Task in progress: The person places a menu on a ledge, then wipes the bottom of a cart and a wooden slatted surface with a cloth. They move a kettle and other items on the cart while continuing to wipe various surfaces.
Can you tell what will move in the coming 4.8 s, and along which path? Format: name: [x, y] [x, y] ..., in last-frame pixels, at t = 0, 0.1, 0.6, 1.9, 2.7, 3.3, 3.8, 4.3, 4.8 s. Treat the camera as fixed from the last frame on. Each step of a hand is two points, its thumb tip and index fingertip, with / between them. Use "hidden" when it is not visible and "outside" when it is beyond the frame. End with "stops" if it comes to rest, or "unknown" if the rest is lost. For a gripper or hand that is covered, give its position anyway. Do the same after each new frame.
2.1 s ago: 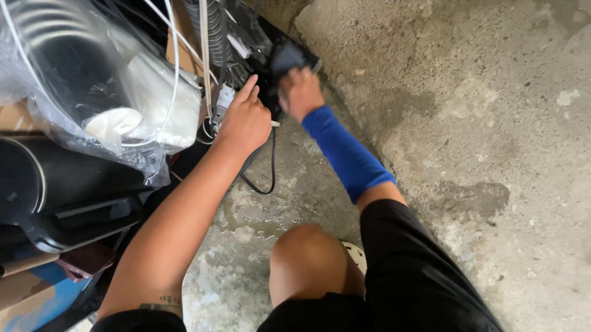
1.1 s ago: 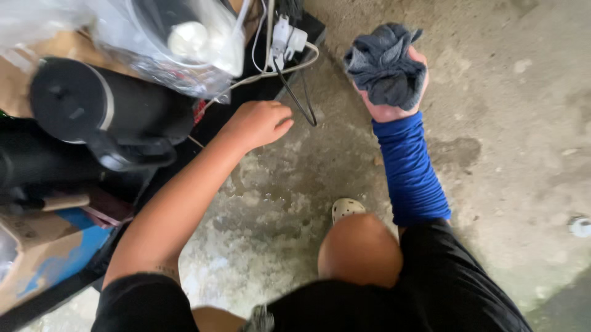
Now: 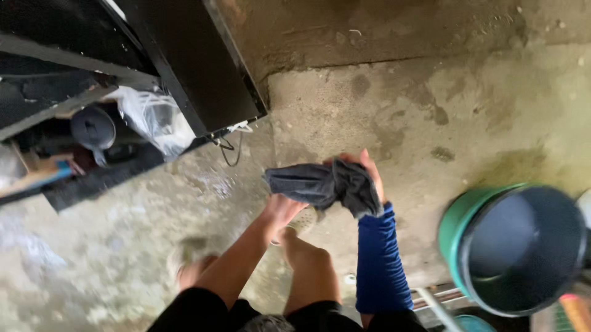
dark gray cloth: [328, 184] [330, 173] [308, 48] outside outside [194, 8] [208, 59] outside [230, 89]
left hand: [297, 177]/[313, 176] [300, 167]/[317, 158] [303, 56]/[309, 48] [226, 24]/[225, 47] [246, 66]/[242, 71] [281, 105]/[277, 104] [273, 96]/[268, 97] [270, 94]/[266, 94] [281, 111]/[277, 110]
right hand: [365, 152]/[334, 161] [368, 136]/[342, 146] [319, 35]/[310, 38] outside outside [209, 48]/[202, 55] [219, 51]/[222, 54] outside/[189, 6] [244, 92]/[246, 102]

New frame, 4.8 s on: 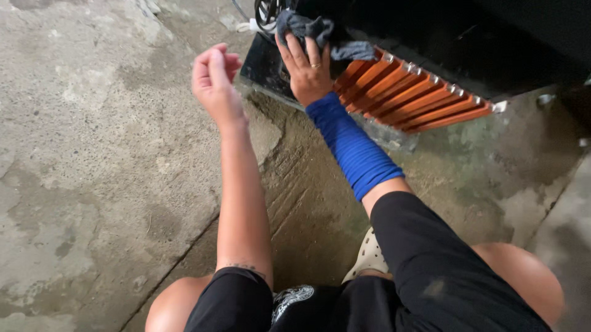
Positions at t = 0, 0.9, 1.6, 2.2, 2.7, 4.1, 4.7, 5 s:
dark gray cloth: [316, 33] [318, 57] [304, 94] [305, 68] [300, 90] [411, 143] [499, 104] [496, 114]
left hand: [215, 55]/[223, 52] [194, 63]/[203, 58] [185, 68]/[194, 64] [193, 66]/[201, 64] [199, 67]/[208, 65] [350, 150]/[348, 148] [418, 99]/[415, 98] [411, 101]/[412, 103]
right hand: [295, 56]/[281, 33] [311, 80]/[327, 57] [305, 105]/[311, 97] [324, 81]/[323, 75] [296, 99]/[291, 91] [414, 158]/[412, 150] [482, 99]/[516, 94] [498, 104]/[524, 92]

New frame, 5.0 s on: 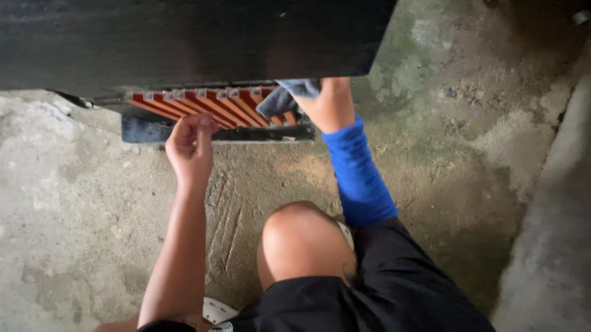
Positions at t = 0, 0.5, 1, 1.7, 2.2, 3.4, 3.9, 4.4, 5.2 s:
dark gray cloth: [289, 95] [305, 89] [321, 83] [289, 45] [345, 64] [298, 123] [288, 134] [277, 141] [244, 122]
left hand: [204, 120]/[210, 120] [204, 114]/[210, 113] [199, 103]/[199, 100] [241, 108]/[214, 91] [318, 154]/[308, 179] [58, 153]/[85, 174] [69, 177]/[92, 187] [56, 190]/[82, 200] [19, 213]/[52, 218]
right hand: [284, 84]/[302, 58] [241, 62]/[248, 33] [313, 87]/[334, 62] [294, 68]/[301, 41] [353, 62]/[355, 50] [296, 137]/[301, 120] [283, 144]/[285, 122] [276, 147]/[278, 126] [250, 137]/[250, 118]

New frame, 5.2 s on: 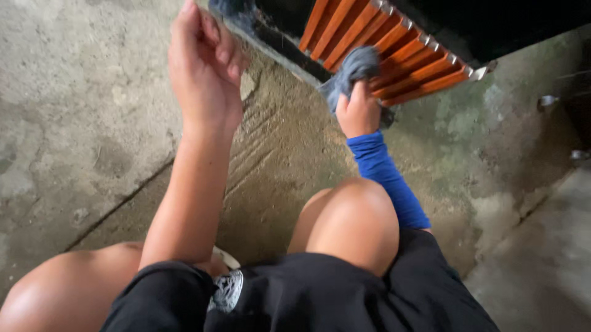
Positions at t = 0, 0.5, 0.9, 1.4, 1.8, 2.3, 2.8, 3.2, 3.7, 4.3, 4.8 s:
dark gray cloth: [353, 74] [349, 70] [330, 80] [319, 73] [319, 40] [323, 76] [409, 102] [360, 101] [338, 102] [430, 51] [411, 64]
left hand: [184, 10]/[211, 43] [176, 11]/[201, 45] [188, 12]/[211, 42] [172, 12]/[196, 41] outside/[188, 30] outside/[183, 36] [242, 11]/[257, 41] [284, 31]/[292, 57] [350, 46]/[348, 66] [382, 65]/[381, 78] [362, 65]/[365, 60]
right hand: [346, 91]/[360, 74] [343, 87]/[353, 76] [332, 90]/[334, 81] [311, 91]/[320, 75] [312, 56]/[319, 52] [334, 88]/[333, 85] [404, 121]/[415, 100] [360, 106]/[360, 102] [341, 115]/[340, 112] [431, 58]/[441, 44] [403, 86]/[399, 73]

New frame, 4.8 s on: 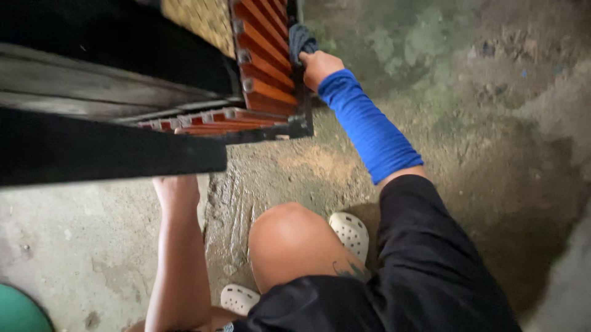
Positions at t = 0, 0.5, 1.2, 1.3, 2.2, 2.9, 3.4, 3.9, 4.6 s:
dark gray cloth: [301, 44] [299, 129] [298, 125] [295, 125] [278, 126] [187, 139] [208, 149] [129, 178] [106, 183]
left hand: [189, 151]/[191, 143] [169, 150]/[185, 156] [122, 190]/[137, 198] [112, 192]/[128, 199] [167, 149]/[177, 152] [144, 155]/[152, 159] [114, 168]/[124, 169] [108, 189]/[119, 173] [99, 185]/[96, 172]
right hand: [311, 70]/[301, 59] [308, 150]/[304, 144] [280, 137]/[286, 130] [274, 137]/[278, 131] [270, 123]/[286, 111] [183, 152]/[193, 141] [210, 146]/[212, 136] [134, 156]/[138, 157] [108, 177]/[106, 169]

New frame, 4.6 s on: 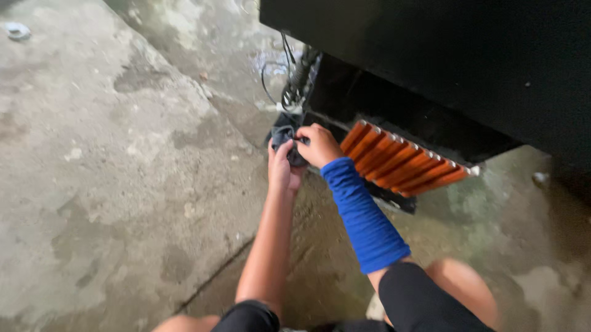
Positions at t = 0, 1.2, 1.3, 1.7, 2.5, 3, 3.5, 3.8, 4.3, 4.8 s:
dark gray cloth: [288, 143] outside [30, 77] outside outside outside stops
left hand: [287, 141]/[280, 130] outside outside outside outside outside outside outside outside outside
right hand: [296, 141]/[297, 135] [291, 171]/[280, 179] [270, 150]/[259, 158] outside outside outside outside outside outside outside

